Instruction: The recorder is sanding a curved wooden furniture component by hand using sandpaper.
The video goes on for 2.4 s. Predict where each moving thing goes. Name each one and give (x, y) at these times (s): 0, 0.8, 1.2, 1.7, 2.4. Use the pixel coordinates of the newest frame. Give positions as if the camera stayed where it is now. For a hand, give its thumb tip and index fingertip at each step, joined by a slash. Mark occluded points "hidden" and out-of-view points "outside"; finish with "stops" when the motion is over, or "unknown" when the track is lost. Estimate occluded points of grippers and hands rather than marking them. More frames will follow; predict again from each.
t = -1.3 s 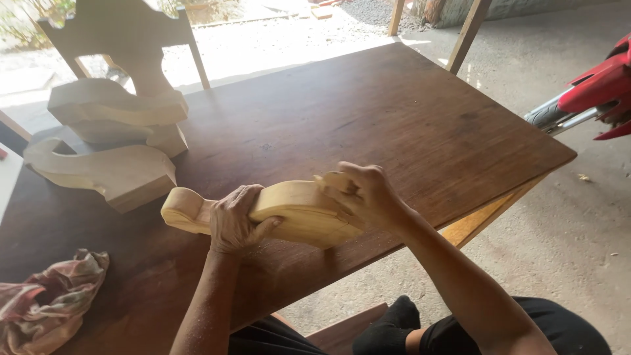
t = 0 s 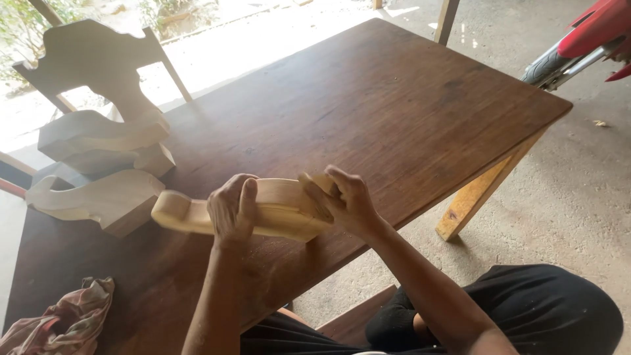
curved wooden furniture leg: (258, 209) (246, 216) stops
folded tan sandpaper: (319, 185) (313, 226) (302, 219) (291, 218) (274, 197)
right hand: (314, 187)/(325, 190) (295, 231)/(318, 231) (290, 221)/(306, 222) (278, 217)/(298, 216) (267, 203)/(280, 194)

